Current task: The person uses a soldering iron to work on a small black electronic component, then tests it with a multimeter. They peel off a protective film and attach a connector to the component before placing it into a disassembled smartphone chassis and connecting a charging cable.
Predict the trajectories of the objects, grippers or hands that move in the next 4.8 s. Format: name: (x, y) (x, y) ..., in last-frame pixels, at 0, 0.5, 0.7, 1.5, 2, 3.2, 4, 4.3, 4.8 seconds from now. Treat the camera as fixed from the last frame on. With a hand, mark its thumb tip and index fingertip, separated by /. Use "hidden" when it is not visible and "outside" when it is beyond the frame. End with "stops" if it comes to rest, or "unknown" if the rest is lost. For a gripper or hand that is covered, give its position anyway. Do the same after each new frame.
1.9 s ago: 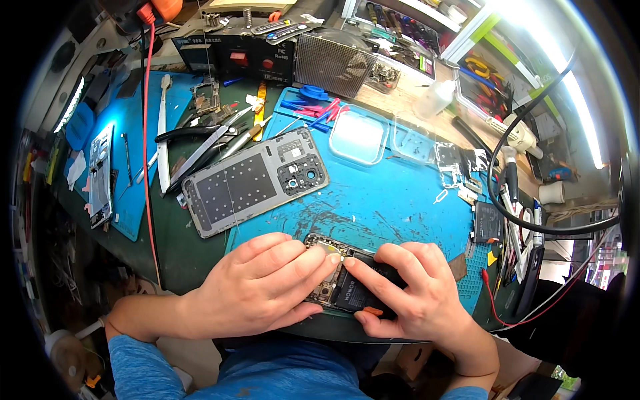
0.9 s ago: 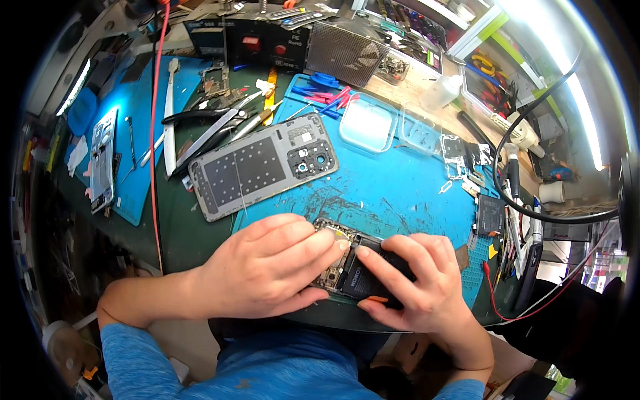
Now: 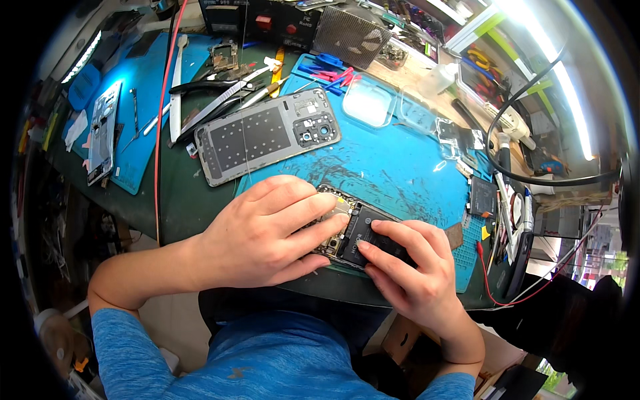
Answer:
left hand: (315, 260)/(343, 220) (306, 261)/(347, 247) (298, 259)/(342, 246) (297, 252)/(346, 246) (297, 251)/(347, 247) (301, 257)/(331, 227) (304, 258)/(331, 240) (300, 253)/(332, 239) (298, 255)/(328, 243)
right hand: (374, 269)/(366, 246) (384, 290)/(394, 271) (390, 284)/(396, 272) (388, 280)/(393, 266) (388, 279)/(393, 266) (348, 289)/(361, 241) (341, 289)/(352, 242) (342, 286)/(352, 245) (342, 283)/(351, 244)

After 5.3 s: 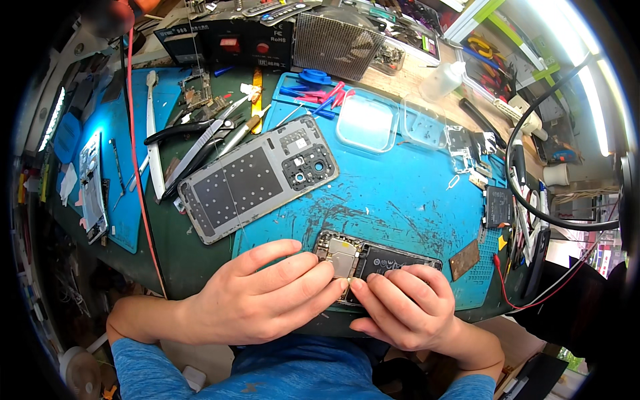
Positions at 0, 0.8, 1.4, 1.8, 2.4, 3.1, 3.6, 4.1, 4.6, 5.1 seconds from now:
left hand: (306, 297)/(338, 284) (307, 298)/(335, 283) (307, 296)/(335, 285) (309, 298)/(336, 286) (301, 284)/(335, 275) (256, 249)/(249, 240) (285, 270)/(284, 266) (269, 250)/(248, 232) (275, 251)/(252, 230) (268, 278)/(236, 273)
right hand: (355, 318)/(360, 282) (361, 313)/(360, 283) (365, 307)/(360, 284) (366, 306)/(359, 287) (365, 298)/(359, 276) (483, 305)/(488, 301) (556, 282)/(564, 274) unknown

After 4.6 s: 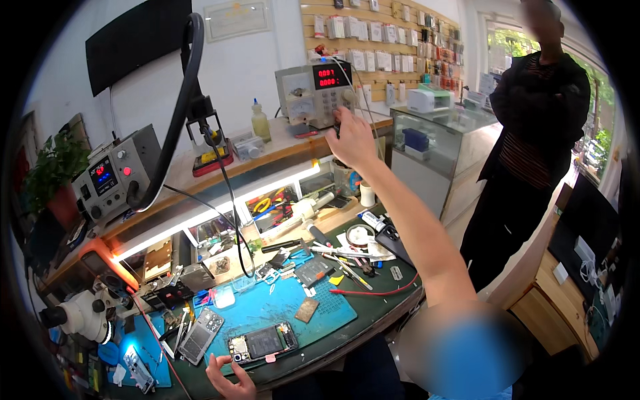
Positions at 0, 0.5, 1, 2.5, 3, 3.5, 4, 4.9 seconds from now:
opened smartphone with exposed battery: (262, 343) (262, 343) (262, 343) (255, 347) (267, 356) (277, 359) (248, 359) (246, 353)
white multi-head charging cable: (289, 271) (289, 271) (383, 287) (367, 293) (383, 296) (389, 299) (386, 311) (386, 328)
left hand: (230, 366)/(207, 354) (227, 374)/(200, 362) (361, 377)/(350, 360) (252, 367)/(217, 321) (259, 363)/(271, 349) (257, 364)/(275, 351) (238, 354)/(250, 329) (229, 341)/(241, 325)
right hand: (334, 127)/(339, 108) (444, 308)/(437, 312) (397, 341)/(392, 338) (293, 360)/(274, 334) (296, 349)/(298, 332) (302, 346)/(296, 338) (304, 372)/(301, 364) (289, 376)/(271, 371)

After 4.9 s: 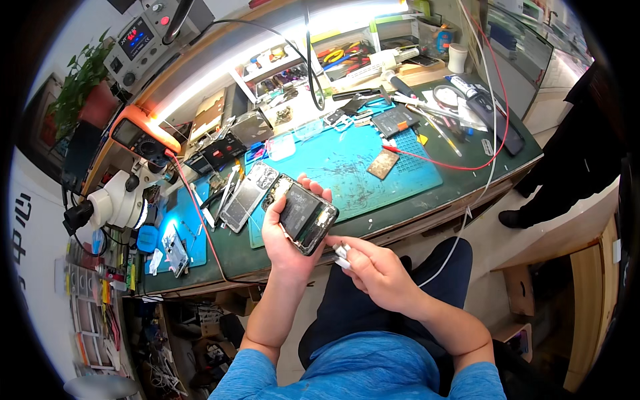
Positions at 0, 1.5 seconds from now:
opened smartphone with exposed battery: (300, 213) (324, 205)
white multi-head charging cable: (468, 212) (492, 188)
left hand: (282, 196)/(300, 176) (321, 196)/(341, 180)
right hand: (350, 247)/(327, 239) (328, 248)/(340, 196)

